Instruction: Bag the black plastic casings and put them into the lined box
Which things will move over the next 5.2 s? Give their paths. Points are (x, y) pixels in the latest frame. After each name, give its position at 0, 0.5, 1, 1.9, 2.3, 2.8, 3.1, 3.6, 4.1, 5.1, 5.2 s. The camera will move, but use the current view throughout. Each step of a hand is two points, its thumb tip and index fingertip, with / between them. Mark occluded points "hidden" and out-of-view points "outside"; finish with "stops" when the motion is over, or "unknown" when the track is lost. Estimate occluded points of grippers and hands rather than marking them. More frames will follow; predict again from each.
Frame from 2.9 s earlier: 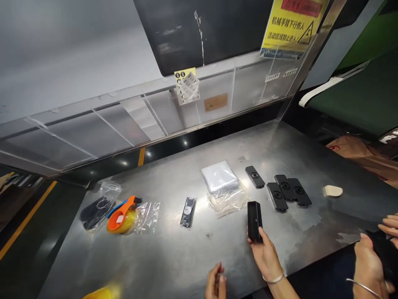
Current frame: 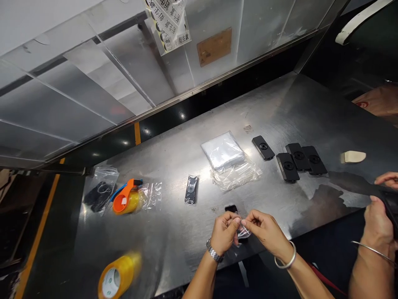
black plastic casing: (235, 220) (235, 220) (235, 220) (239, 228) (243, 229) (254, 237) (248, 238) (247, 233) (244, 230) (236, 229) (236, 228)
clear plastic bag: (243, 229) (238, 221) (235, 213) (214, 206) (216, 201) (220, 202) (219, 203) (220, 202) (218, 201) (215, 199) (215, 199)
left hand: (240, 217)/(241, 222) (239, 219)/(238, 222) (230, 218)/(232, 208) (211, 212)/(211, 208) (216, 213)/(217, 209) (225, 211)/(227, 209) (228, 213)/(230, 210) (227, 213)/(229, 214) (227, 213)/(230, 211) (224, 209)/(225, 219) (224, 209)/(225, 217)
right hand: (243, 219)/(247, 227) (240, 222)/(241, 226) (240, 216)/(237, 220) (243, 226)/(244, 218) (252, 232)/(248, 233) (260, 242)/(258, 237) (254, 243)/(253, 239) (252, 238)/(251, 233) (249, 237)/(248, 232) (240, 235)/(241, 230) (239, 234)/(240, 229)

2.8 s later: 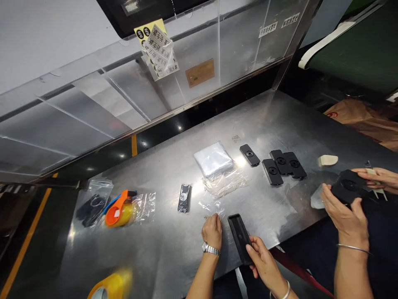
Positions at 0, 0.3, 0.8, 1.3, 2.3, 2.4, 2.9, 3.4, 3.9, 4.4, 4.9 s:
black plastic casing: (241, 239) (235, 241) (234, 236) (232, 234) (225, 233) (224, 233) (218, 245) (218, 245) (218, 245) (217, 249) (222, 275)
clear plastic bag: (211, 208) (211, 209) (211, 208) (209, 207) (206, 206) (206, 206) (218, 213) (216, 216) (214, 212) (215, 216) (221, 236)
left hand: (216, 217)/(218, 216) (218, 219)/(221, 217) (218, 219)/(220, 220) (217, 219)/(221, 217) (214, 215)/(216, 225) (214, 215)/(216, 223) (215, 221)/(217, 226) (214, 224)/(215, 230) (211, 222)/(213, 229) (211, 225)/(212, 229) (213, 248)/(218, 255)
right hand: (248, 245)/(246, 241) (242, 247)/(242, 243) (241, 243)/(241, 237) (238, 241)/(238, 237) (230, 240)/(231, 235) (229, 239)/(230, 234) (235, 224)/(230, 220) (223, 219)/(222, 219) (223, 220)/(225, 226) (224, 227)/(224, 232) (231, 253)/(229, 257)

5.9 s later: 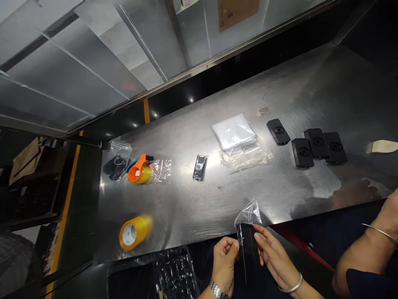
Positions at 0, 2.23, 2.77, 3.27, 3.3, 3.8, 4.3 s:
black plastic casing: (248, 253) (258, 258) (249, 253) (240, 267) (241, 267) (213, 225) (203, 212)
clear plastic bag: (248, 220) (258, 251) (249, 246) (240, 262) (240, 262) (215, 226) (205, 214)
left hand: (238, 240)/(240, 247) (249, 264)/(255, 269) (254, 273)/(249, 256) (236, 298)/(240, 272) (231, 289)/(238, 262) (210, 202)/(216, 213) (198, 195)/(201, 203)
right hand: (254, 233)/(250, 226) (258, 253)/(247, 263) (256, 283)/(240, 263) (248, 290)/(231, 253) (248, 289)/(231, 253) (229, 237)/(230, 243) (220, 223)/(217, 225)

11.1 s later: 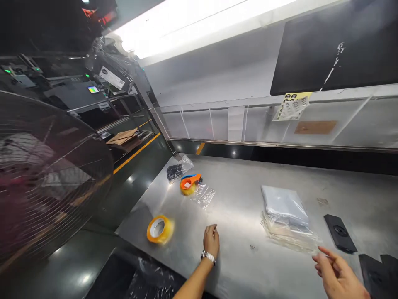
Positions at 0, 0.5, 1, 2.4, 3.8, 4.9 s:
black plastic casing: (376, 277) (381, 274) (349, 267) (304, 269) (313, 289) (301, 283)
left hand: (217, 232)/(219, 226) (225, 221)/(224, 214) (276, 253)/(276, 252) (298, 268)/(291, 260) (309, 288)/(299, 283) (285, 261)/(283, 278)
right hand: (319, 258)/(318, 249) (366, 284)/outside (358, 293)/(343, 288) outside/(300, 295) outside/(292, 295) (296, 295)/outside

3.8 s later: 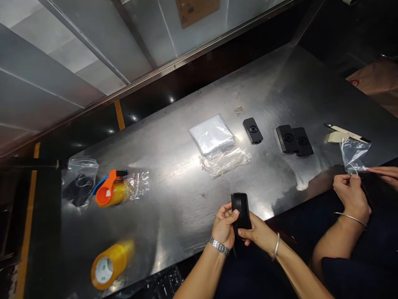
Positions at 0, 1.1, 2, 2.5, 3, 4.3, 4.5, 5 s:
black plastic casing: (241, 214) (232, 221) (231, 229) (231, 233) (230, 223) (232, 235) (233, 250) outside
left hand: (239, 210)/(234, 204) (221, 199)/(224, 211) (222, 200)/(231, 194) (225, 203)/(241, 207) (220, 199)/(237, 204) (218, 215)/(232, 219) (217, 217)/(230, 226) (215, 234)/(234, 241)
right hand: (237, 229)/(234, 211) (234, 218)/(233, 226) (211, 233)/(213, 195) (236, 173)/(239, 163) (228, 211)/(229, 192) (244, 224)/(240, 208) (244, 228)/(242, 210) (255, 261)/(235, 219)

